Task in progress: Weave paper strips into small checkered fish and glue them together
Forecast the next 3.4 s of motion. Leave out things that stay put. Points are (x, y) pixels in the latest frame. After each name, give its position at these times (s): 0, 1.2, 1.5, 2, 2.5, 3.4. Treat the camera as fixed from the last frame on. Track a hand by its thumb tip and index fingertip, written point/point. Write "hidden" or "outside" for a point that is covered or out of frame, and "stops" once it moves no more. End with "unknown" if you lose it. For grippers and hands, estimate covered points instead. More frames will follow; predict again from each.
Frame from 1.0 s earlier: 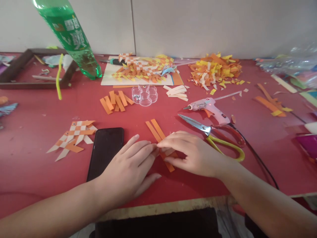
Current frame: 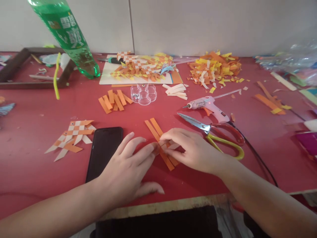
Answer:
left hand: (163, 189)/(157, 150) (162, 190)/(164, 153) (163, 190)/(163, 153) (163, 191)/(161, 155) (164, 189)/(163, 154) (164, 184)/(155, 158)
right hand: (167, 147)/(162, 144) (171, 139)/(165, 138) (169, 147)/(165, 148) (175, 139)/(169, 144) (187, 119)/(187, 111) (175, 150)/(167, 157)

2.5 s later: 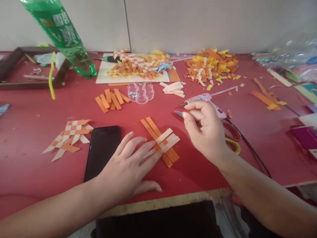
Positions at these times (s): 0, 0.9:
left hand: (162, 186)/(161, 151) (162, 181)/(153, 156)
right hand: (184, 116)/(184, 108) (172, 148)/(164, 154)

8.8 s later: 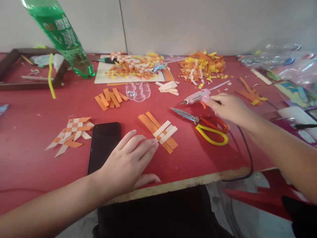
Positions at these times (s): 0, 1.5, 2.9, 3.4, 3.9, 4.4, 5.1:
left hand: (160, 179)/(158, 145) (160, 184)/(154, 148) (160, 175)/(154, 148) (160, 177)/(154, 145) (162, 184)/(155, 144) (164, 191)/(159, 140) (165, 189)/(159, 140)
right hand: (204, 101)/(210, 109) (158, 134)/(151, 133) (164, 141)/(157, 142) (166, 144)/(157, 141) (168, 146)/(162, 146) (170, 150)/(167, 148) (173, 156)/(167, 152)

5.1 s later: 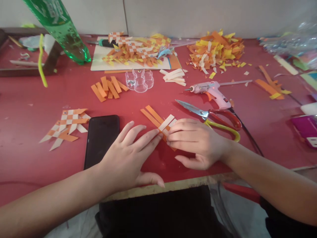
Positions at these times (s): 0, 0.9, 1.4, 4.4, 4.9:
orange and cream woven paper strips: (161, 129) (160, 130) (160, 131) (143, 106) (148, 114)
pink hot glue gun: (212, 89) (212, 89) (212, 89) (206, 105) (189, 114)
left hand: (166, 190)/(161, 136) (154, 151)/(145, 146) (153, 151)/(143, 149) (136, 106)/(139, 105) (142, 113)/(143, 111)
right hand: (177, 155)/(170, 150) (174, 144)/(167, 147) (172, 143)/(167, 147) (182, 113)/(179, 107) (180, 117)/(171, 114)

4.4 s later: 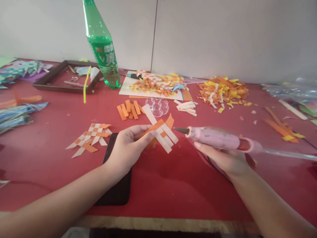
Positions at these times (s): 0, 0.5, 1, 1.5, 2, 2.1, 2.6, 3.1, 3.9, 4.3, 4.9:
orange and cream woven paper strips: (161, 131) (164, 139) (166, 141) (166, 142) (163, 137) (164, 137) (173, 157) (174, 164) (174, 160) (175, 142) (173, 145)
pink hot glue gun: (218, 139) (203, 145) (204, 146) (205, 145) (203, 119) (198, 119) (185, 120) stops
left hand: (156, 131)/(157, 129) (160, 137)/(160, 135) (161, 138)/(160, 135) (160, 139)/(161, 136) (157, 132)/(157, 132) (156, 132)/(157, 131) (168, 149)/(168, 148) (170, 154)/(173, 157) (172, 152)/(172, 153) (167, 144)/(161, 142) (169, 146)/(170, 148)
right hand: (194, 142)/(192, 136) (193, 146)/(185, 142) (196, 147)/(190, 145) (198, 147)/(196, 147) (197, 134)/(203, 132) (197, 132)/(201, 132) (201, 138)/(197, 124) (182, 166)/(173, 161) (194, 172)/(177, 160) (183, 152)/(195, 131) (182, 150)/(189, 137)

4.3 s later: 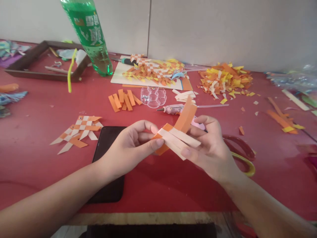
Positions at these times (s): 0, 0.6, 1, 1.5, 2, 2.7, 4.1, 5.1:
orange and cream woven paper strips: (173, 136) (170, 139) (169, 139) (170, 142) (169, 140) (166, 154) (167, 163) (172, 166)
left hand: (163, 139)/(157, 136) (166, 141)/(166, 142) (164, 137)/(162, 145) (165, 146)/(162, 147) (165, 142)/(164, 141) (167, 143)/(170, 145) (173, 163)/(168, 167) (173, 158)/(172, 165)
right hand: (181, 147)/(195, 124) (180, 145)/(188, 130) (178, 144)/(188, 132) (181, 145)/(187, 132) (183, 137)/(188, 130) (183, 156)/(176, 155) (172, 160)/(175, 151) (177, 156)/(184, 163)

